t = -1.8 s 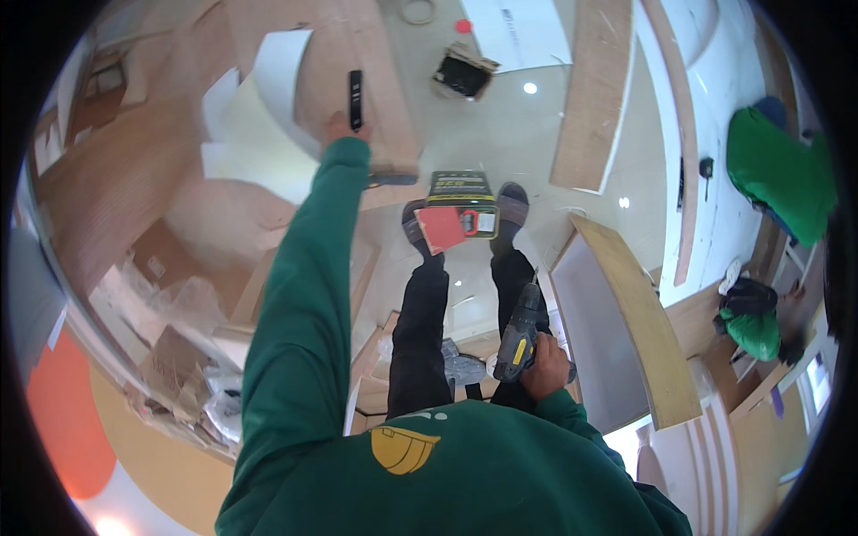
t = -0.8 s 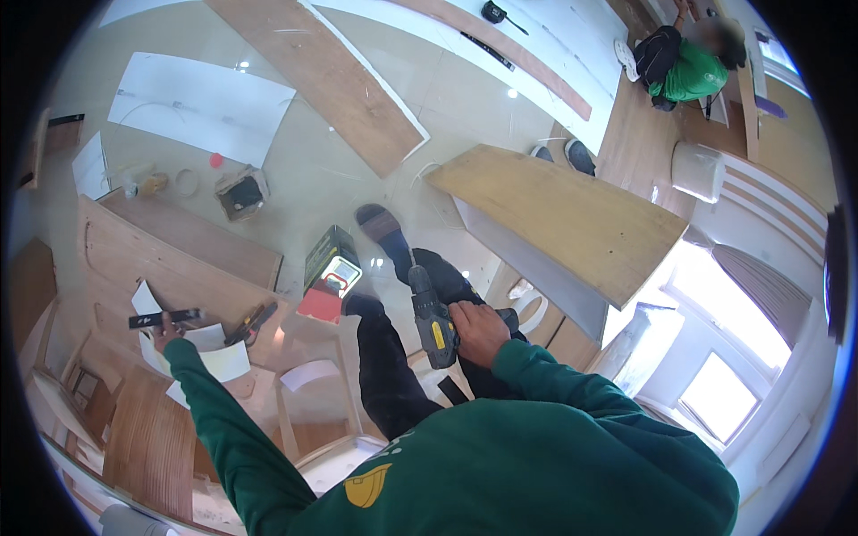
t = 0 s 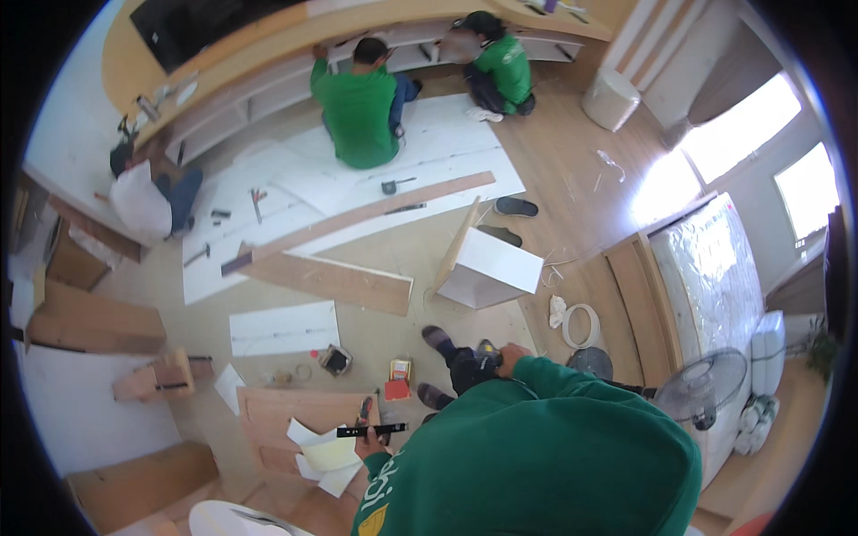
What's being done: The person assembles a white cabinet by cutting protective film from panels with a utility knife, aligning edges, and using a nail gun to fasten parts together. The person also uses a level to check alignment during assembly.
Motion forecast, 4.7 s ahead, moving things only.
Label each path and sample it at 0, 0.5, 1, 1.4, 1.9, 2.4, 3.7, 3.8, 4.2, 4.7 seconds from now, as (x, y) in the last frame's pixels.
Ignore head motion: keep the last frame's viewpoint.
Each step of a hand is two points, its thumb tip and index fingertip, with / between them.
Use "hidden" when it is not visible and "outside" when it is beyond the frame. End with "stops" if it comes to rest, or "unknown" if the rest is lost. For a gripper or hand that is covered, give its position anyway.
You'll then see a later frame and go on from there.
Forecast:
black metal drawer slide: (371, 430) (362, 439) (426, 411) (447, 415) (452, 464) (405, 467) (445, 435) stops
gray and yellow cordless drill: (488, 352) (566, 408) (576, 387) (583, 370) (591, 349) (515, 333) (472, 360) (471, 359) (473, 355) (467, 351)
left hand: (369, 428)/(370, 427) (363, 435)/(363, 434) (432, 410)/(422, 412) (452, 417)/(443, 420) (454, 462)/(449, 466) (400, 466)/(399, 467) (444, 427)/(441, 433) (445, 426)/(440, 430) stops
right hand: (499, 371)/(501, 361) (561, 423)/(571, 419) (584, 416)/(593, 410) (597, 388)/(604, 377) (590, 365)/(596, 349) (520, 343)/(520, 328) (485, 362)/(472, 349) (485, 362)/(473, 348) (488, 358)/(474, 346) (483, 352)/(468, 342)

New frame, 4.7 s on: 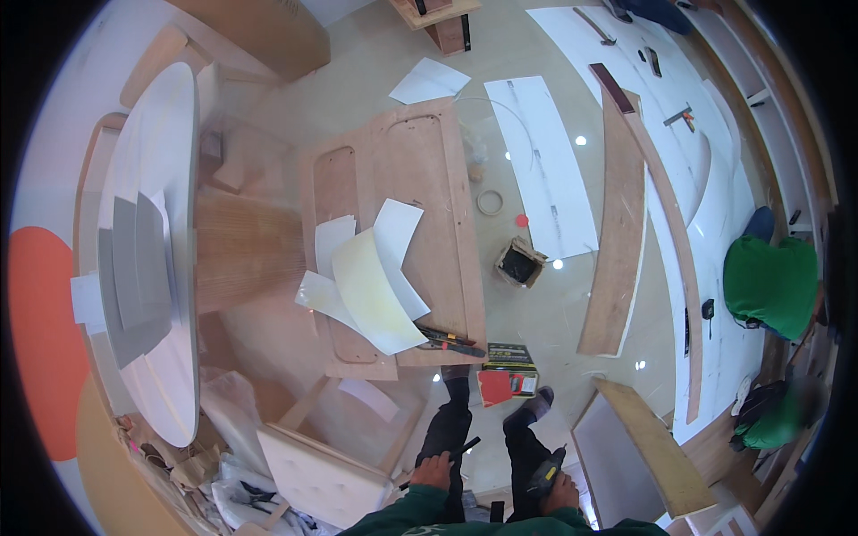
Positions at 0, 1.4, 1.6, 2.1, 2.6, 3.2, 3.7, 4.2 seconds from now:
black metal drawer slide: (442, 462) (446, 462) (433, 453) (489, 442) (466, 453) outside outside outside
gray and yellow cordless drill: (547, 474) (550, 476) (542, 473) outside outside hidden hidden hidden
left hand: (452, 464)/(446, 456) (453, 462)/(447, 453) (444, 455)/(437, 446) (484, 450)/(483, 446) (457, 458)/(465, 446) outside/(549, 531) outside outside
right hand: (546, 496)/(559, 477) (545, 497)/(560, 479) (541, 494)/(556, 475) outside outside unknown

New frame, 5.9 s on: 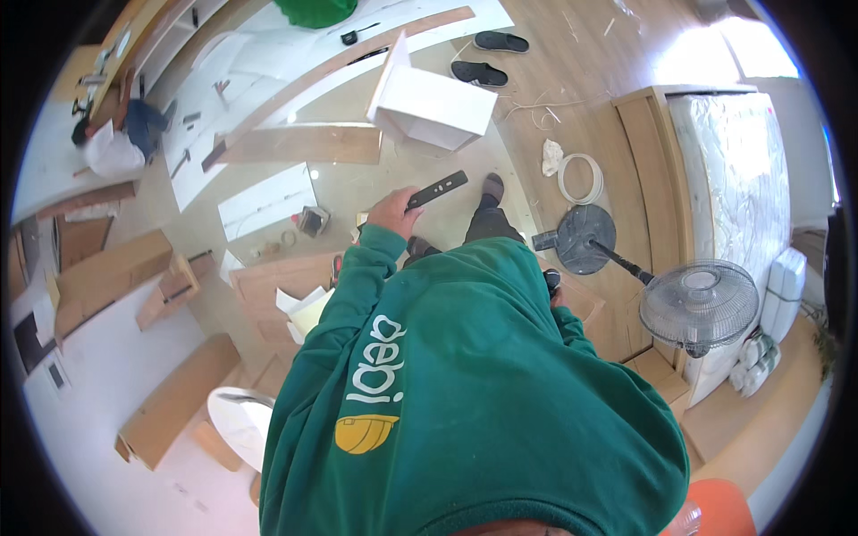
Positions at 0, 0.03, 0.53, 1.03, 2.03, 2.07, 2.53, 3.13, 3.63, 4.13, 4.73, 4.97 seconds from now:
black metal drawer slide: (413, 202) (417, 195) (461, 148) (458, 92) (455, 116) (451, 116) (459, 113) (464, 103) (445, 101) (443, 94) (446, 90) (449, 88)
gray and yellow cordless drill: (551, 281) (552, 282) (578, 258) (582, 245) (568, 247) (566, 246) (564, 246) (564, 245) (579, 258) (571, 265) (557, 240) (537, 242)
left hand: (420, 212)/(412, 190) (424, 206)/(417, 183) (469, 150)/(476, 142) (460, 94)/(451, 86) (440, 100)/(442, 104) (437, 101)/(439, 104) (439, 98)/(445, 101) (474, 87)/(474, 92) (438, 96)/(439, 102) (429, 92)/(421, 103) (454, 102)/(460, 89) (458, 101)/(463, 87)
right hand: (537, 294)/(551, 294) (537, 294)/(551, 294) (569, 268)/(578, 264) (564, 250)/(576, 247) (556, 257)/(568, 255) (555, 256)/(567, 253) (558, 257)/(565, 257) (566, 254)/(565, 253) (569, 267)/(580, 266) (565, 273)/(575, 270) (549, 247)/(562, 245) (530, 250)/(544, 247)

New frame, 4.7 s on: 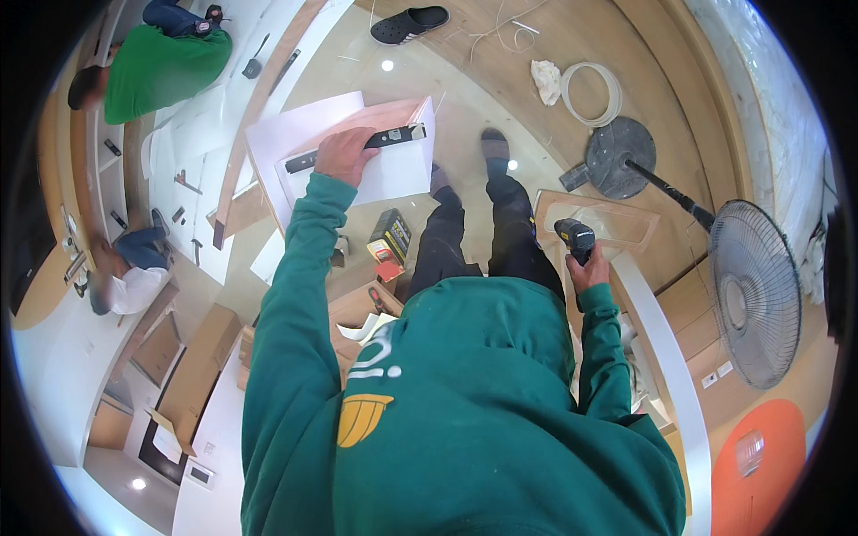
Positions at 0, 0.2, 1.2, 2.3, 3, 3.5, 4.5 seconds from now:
black metal drawer slide: (355, 145) (357, 142) (360, 147) (371, 125) (377, 121) (373, 116) (353, 120)
gray and yellow cordless drill: (576, 240) (554, 247) (545, 170) hidden hidden hidden hidden
left hand: (375, 153)/(372, 130) (378, 151)/(373, 128) (383, 151)/(369, 130) (370, 139)/(363, 117) (371, 127)/(364, 107) (368, 123)/(362, 102) (362, 123)/(350, 107)
right hand: (568, 256)/(584, 242) (548, 262)/(564, 249) (545, 185)/(554, 170) (520, 118)/(522, 111) (437, 115)/(422, 91) (427, 114)/(419, 98) (423, 114)/(423, 99)

